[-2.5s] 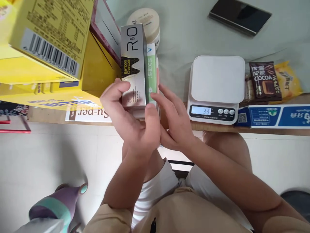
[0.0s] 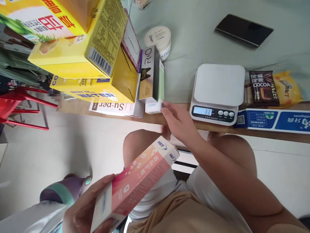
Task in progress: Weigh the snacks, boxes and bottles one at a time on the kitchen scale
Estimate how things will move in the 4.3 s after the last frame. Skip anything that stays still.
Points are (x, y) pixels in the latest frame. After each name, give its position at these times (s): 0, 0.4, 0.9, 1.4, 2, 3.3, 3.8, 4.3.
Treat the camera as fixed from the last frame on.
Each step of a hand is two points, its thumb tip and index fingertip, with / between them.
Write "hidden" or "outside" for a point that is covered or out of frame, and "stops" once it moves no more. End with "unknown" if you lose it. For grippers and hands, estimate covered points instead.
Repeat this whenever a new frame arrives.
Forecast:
pink toothpaste box: (136, 184) (188, 91) (228, 75) (227, 77) (227, 77) (226, 74) outside outside
left hand: (115, 206)/(111, 180) (176, 145)/(152, 112) (228, 100)/(212, 79) (213, 106)/(209, 84) (231, 109)/(218, 84) (219, 99)/(204, 81) outside outside
right hand: (163, 107)/(161, 110) (218, 128)/(207, 113) (245, 134)/(248, 112) unknown

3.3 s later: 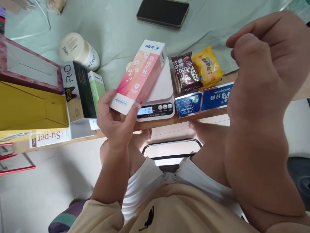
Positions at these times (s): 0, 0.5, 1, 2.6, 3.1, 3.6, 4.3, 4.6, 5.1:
pink toothpaste box: (139, 76) (229, 97) (241, 82) (226, 84) (230, 89) stops
silver and black R&O toothpaste box: (77, 91) (77, 91) (77, 91) (77, 91) (77, 91) (77, 91) (69, 88) (73, 72) (143, 69)
left hand: (135, 107)/(115, 92) (215, 141)/(205, 67) (243, 113)/(246, 55) (186, 114)/(183, 80) (182, 105)/(174, 75) (89, 108)/(85, 101) (86, 108)/(75, 97) (77, 103)/(85, 85) (150, 102)/(148, 80)

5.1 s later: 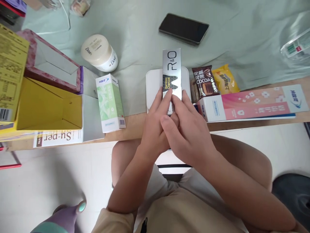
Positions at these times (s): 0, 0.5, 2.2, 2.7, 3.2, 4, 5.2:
silver and black R&O toothpaste box: (172, 79) (165, 86) (173, 76) (249, 56) (263, 86) (242, 87) (260, 108)
left hand: (176, 111)/(174, 89) (133, 103)/(145, 94) (174, 107)/(165, 85) (222, 122)/(197, 69) (241, 121)/(265, 79) (225, 106)/(232, 75) (185, 92)/(197, 72)
right hand: (160, 115)/(165, 98) (217, 95)/(192, 75) (161, 112)/(153, 99) unknown

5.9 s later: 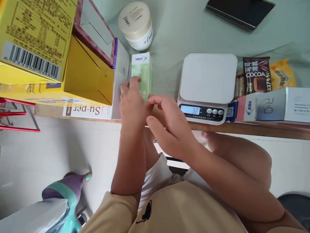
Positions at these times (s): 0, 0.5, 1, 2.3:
green toothpaste box: (141, 74) (142, 59) (200, 39) (216, 59)
left hand: (152, 99)/(145, 82) (135, 80)/(138, 68) (174, 75)/(189, 52) (203, 92)/(205, 78)
right hand: (149, 117)/(147, 106) (137, 114)/(139, 83) (170, 95)/(188, 64) (154, 170)/(156, 160)

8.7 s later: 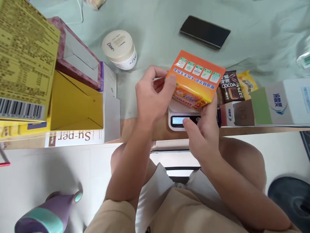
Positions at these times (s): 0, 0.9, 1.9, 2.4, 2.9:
orange wrapped soap pack: (195, 80) (195, 79) (192, 72) outside hidden
left hand: (179, 73)/(170, 80) (177, 78)/(173, 62) (194, 94)/(169, 55) unknown
right hand: (182, 123)/(213, 86) (183, 153)/(186, 139) (271, 173)/(264, 151) unknown

